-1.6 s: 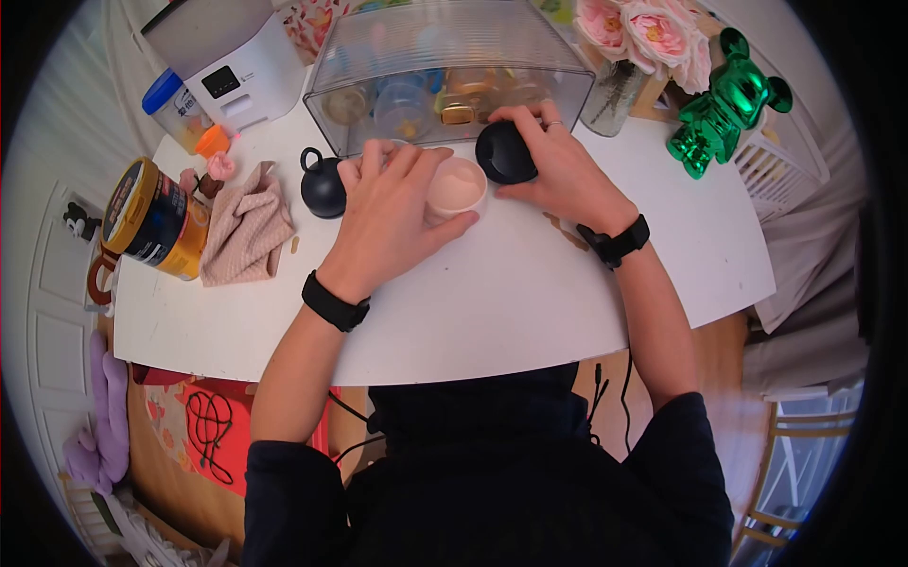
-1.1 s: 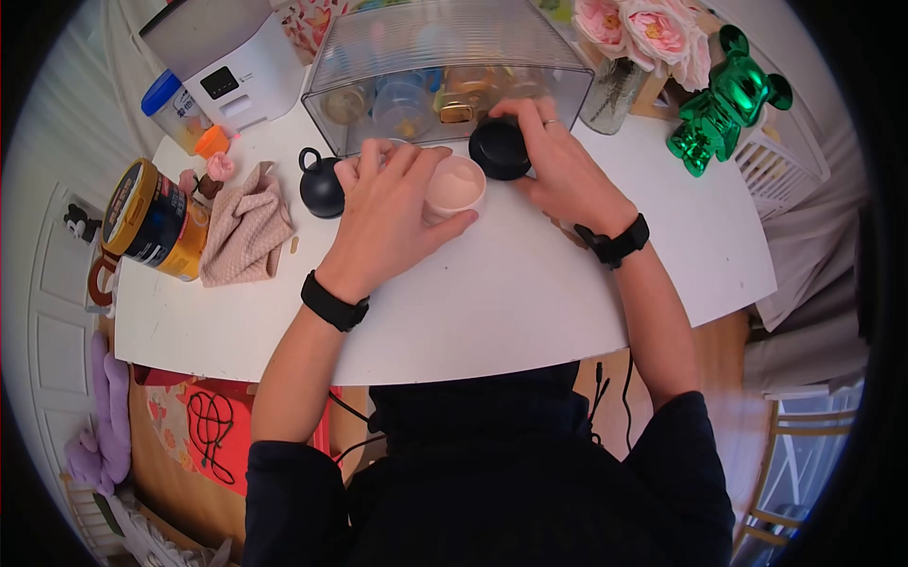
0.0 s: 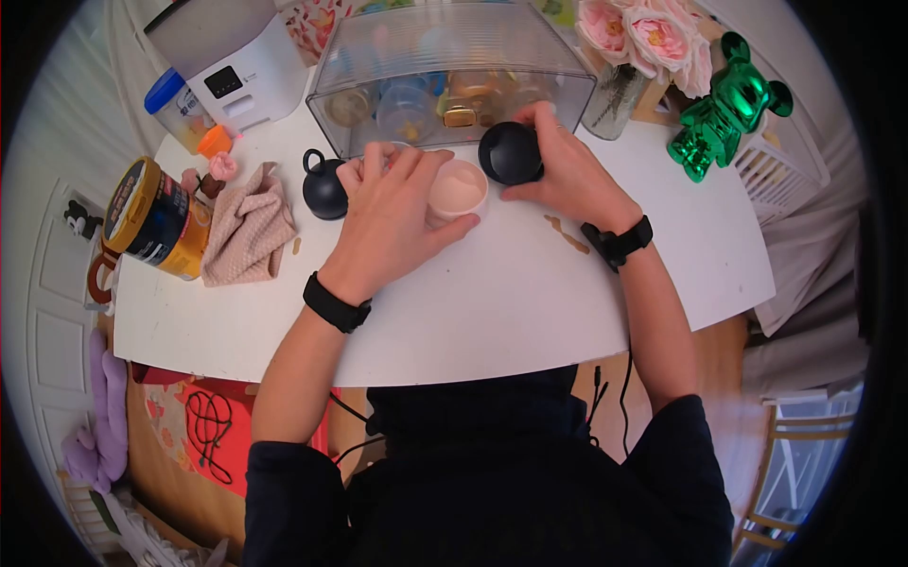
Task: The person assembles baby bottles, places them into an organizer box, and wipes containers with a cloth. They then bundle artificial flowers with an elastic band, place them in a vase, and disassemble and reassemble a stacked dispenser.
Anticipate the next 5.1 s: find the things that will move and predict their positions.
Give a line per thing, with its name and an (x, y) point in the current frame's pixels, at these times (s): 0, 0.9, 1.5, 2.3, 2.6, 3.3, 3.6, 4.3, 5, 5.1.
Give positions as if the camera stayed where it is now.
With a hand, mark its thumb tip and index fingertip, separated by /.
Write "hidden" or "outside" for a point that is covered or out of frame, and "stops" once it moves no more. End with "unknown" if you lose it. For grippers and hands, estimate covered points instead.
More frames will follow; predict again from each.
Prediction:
black dispenser cup: (509, 153) (507, 158) (507, 163) (514, 158) (510, 158) (511, 162) (512, 159) (507, 165) (514, 165) (513, 173)

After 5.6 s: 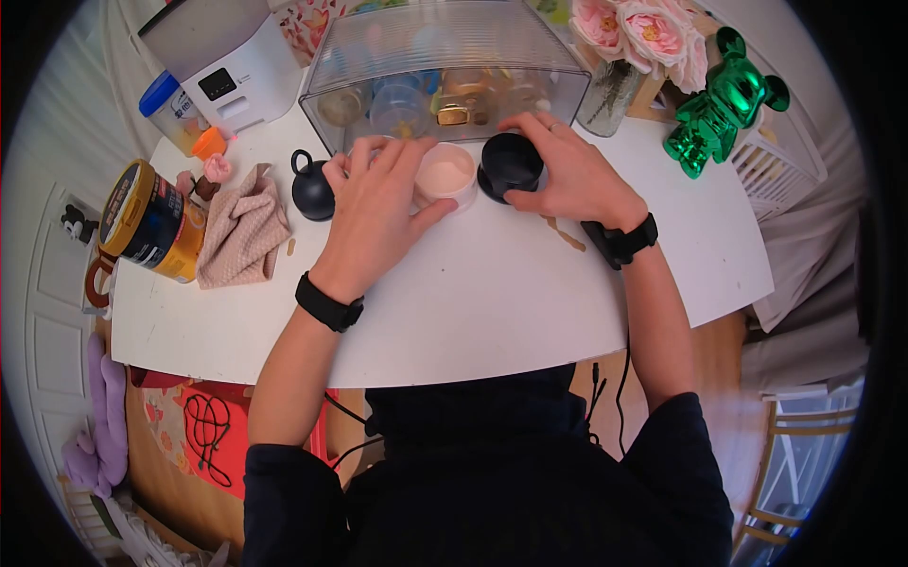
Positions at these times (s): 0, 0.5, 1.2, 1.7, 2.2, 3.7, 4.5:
black dispenser cup: (509, 166) (512, 166) (513, 165) (515, 161) (505, 177) (472, 208) (472, 196)
pale pink dispenser cup: (445, 176) (447, 175) (434, 153) stops
pink textured cloth: (241, 230) (241, 230) (253, 202) (252, 234) (330, 242) (306, 240) (311, 232)
left hand: (447, 207)/(434, 144) (445, 209)/(438, 145) (282, 234)/(278, 222) (249, 254)/(246, 250) (387, 240)/(378, 235) (442, 219)/(444, 207) (441, 213)/(443, 199)
right hand: (514, 192)/(507, 130) (516, 189)/(503, 124) (509, 186)/(506, 125) (510, 184)/(515, 129) (503, 209)/(491, 144) (474, 225)/(445, 160) (474, 215)/(449, 154)

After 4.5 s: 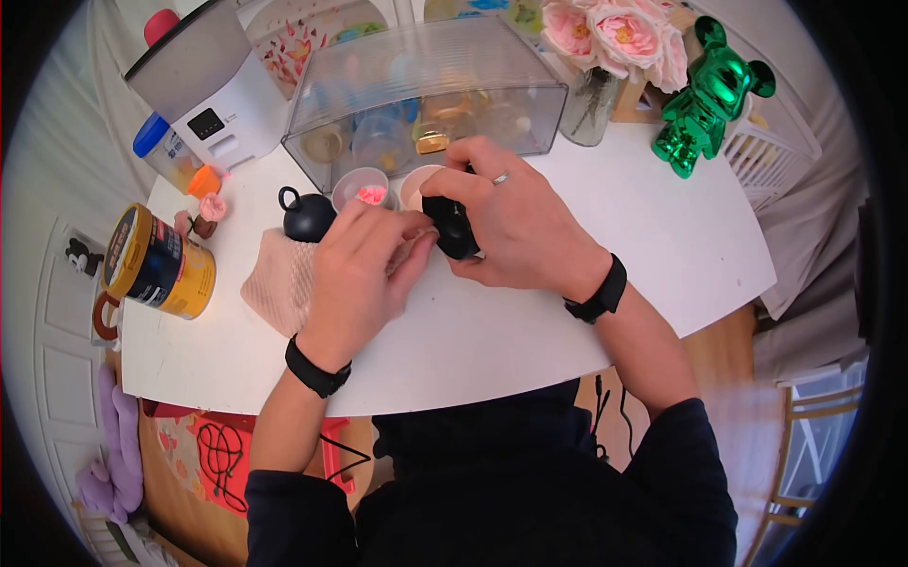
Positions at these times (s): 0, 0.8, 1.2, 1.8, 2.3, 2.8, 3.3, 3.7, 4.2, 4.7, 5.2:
left hand: (423, 244)/(424, 231) (416, 254)/(422, 237) (425, 251)/(428, 241) (403, 233)/(410, 220) (399, 229)/(408, 214) (414, 252)/(429, 238) (400, 235)/(413, 223) (414, 248)/(422, 237) (414, 254)/(421, 236) (405, 242)/(413, 223) (407, 246)/(423, 230)
right hand: (457, 243)/(423, 188) (448, 246)/(410, 190) (443, 239)/(398, 194) (448, 243)/(407, 170) (458, 236)/(419, 162) (457, 241)/(417, 180) (450, 247)/(412, 181) (449, 242)/(414, 176) (448, 238)/(414, 171) (457, 241)/(417, 158) (444, 240)/(428, 171)

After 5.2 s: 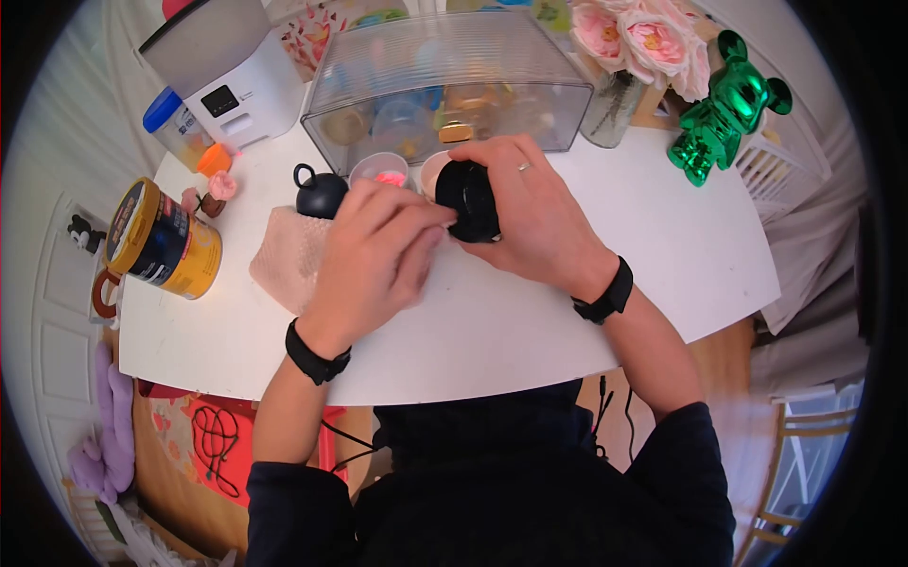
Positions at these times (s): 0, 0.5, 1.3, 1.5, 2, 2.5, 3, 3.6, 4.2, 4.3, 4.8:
black dispenser cup: (468, 200) (466, 211) (463, 215) (464, 213) (467, 200) (461, 192) (465, 201) (459, 201) (462, 223) stops
left hand: (427, 233)/(445, 218) (423, 226)/(436, 208) (418, 222)/(434, 206) (429, 234)/(441, 220) (416, 220)/(431, 207) (419, 220)/(433, 206) (432, 232)/(445, 221) (428, 227)/(439, 214) (405, 210)/(426, 194) (407, 215)/(426, 196) (426, 222)/(431, 205)
right hand: (464, 230)/(455, 159) (468, 225)/(448, 171) (468, 234)/(442, 171) (469, 231)/(442, 168) (459, 226)/(451, 151) (477, 226)/(449, 143) (467, 233)/(456, 158) (472, 228)/(449, 148) (463, 238)/(446, 177) stops

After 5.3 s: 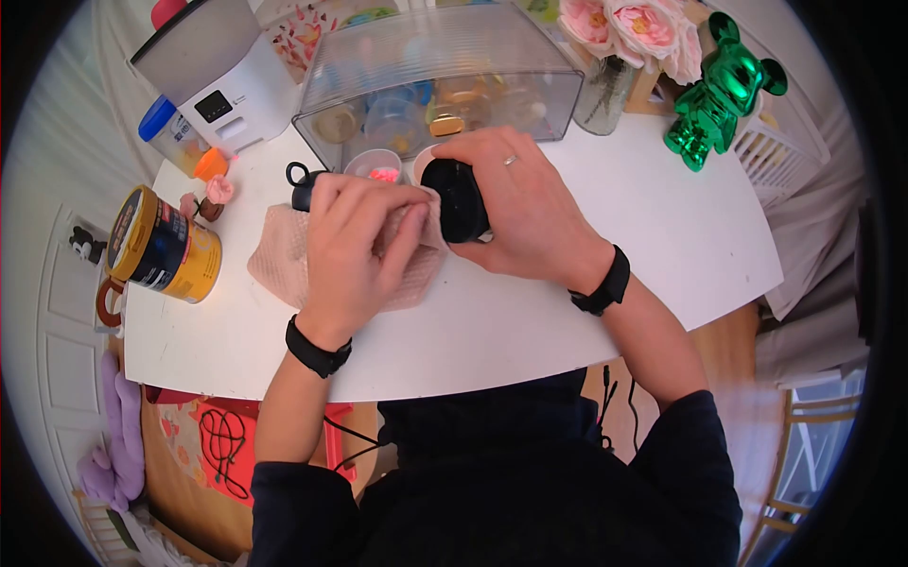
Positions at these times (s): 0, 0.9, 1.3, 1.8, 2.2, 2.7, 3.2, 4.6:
black dispenser cup: (457, 200) (453, 185) (457, 190) (457, 192) (453, 190) (457, 202) (454, 189) (450, 183)
left hand: (417, 215)/(422, 204) (407, 221)/(407, 205) (398, 215)/(399, 195) (413, 217)/(426, 201) (415, 225)/(429, 209) (406, 222)/(422, 202) (410, 220)/(422, 206) (403, 208)/(415, 191)
right hand: (455, 228)/(439, 154) (464, 220)/(443, 132) (457, 221)/(447, 134) (456, 221)/(443, 146) (459, 219)/(437, 146) (453, 224)/(422, 162) (459, 213)/(433, 148) (463, 211)/(440, 128)

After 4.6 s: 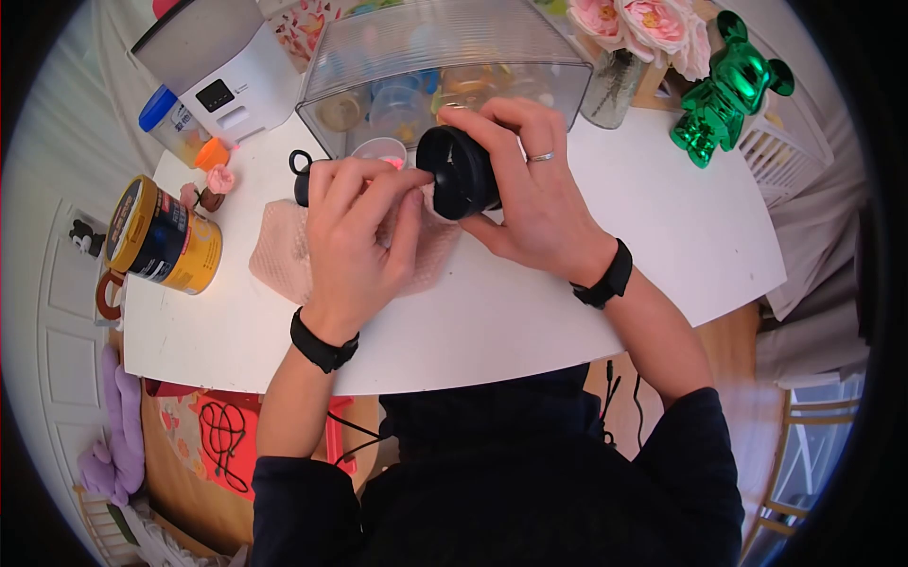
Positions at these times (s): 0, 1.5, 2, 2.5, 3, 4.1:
black dispenser cup: (458, 172) (460, 183) (493, 142) (521, 125) (515, 149) (505, 147)
translucent cup with pink pieces: (379, 155) (379, 155) (379, 155) (379, 155) (379, 155) (356, 155)
pink textured cloth: (298, 251) (303, 246) (292, 245) (311, 247) (343, 267) (343, 267)
left hand: (409, 197)/(422, 180) (429, 212)/(440, 198) (400, 217)/(399, 210) (372, 245)/(369, 242) (344, 199)/(352, 189) (386, 172)/(334, 160)
right hand: (470, 201)/(450, 115) (469, 204)/(438, 142) (471, 175)/(489, 92) (497, 153)/(526, 91) (512, 176)/(520, 109) (495, 183)/(497, 74)

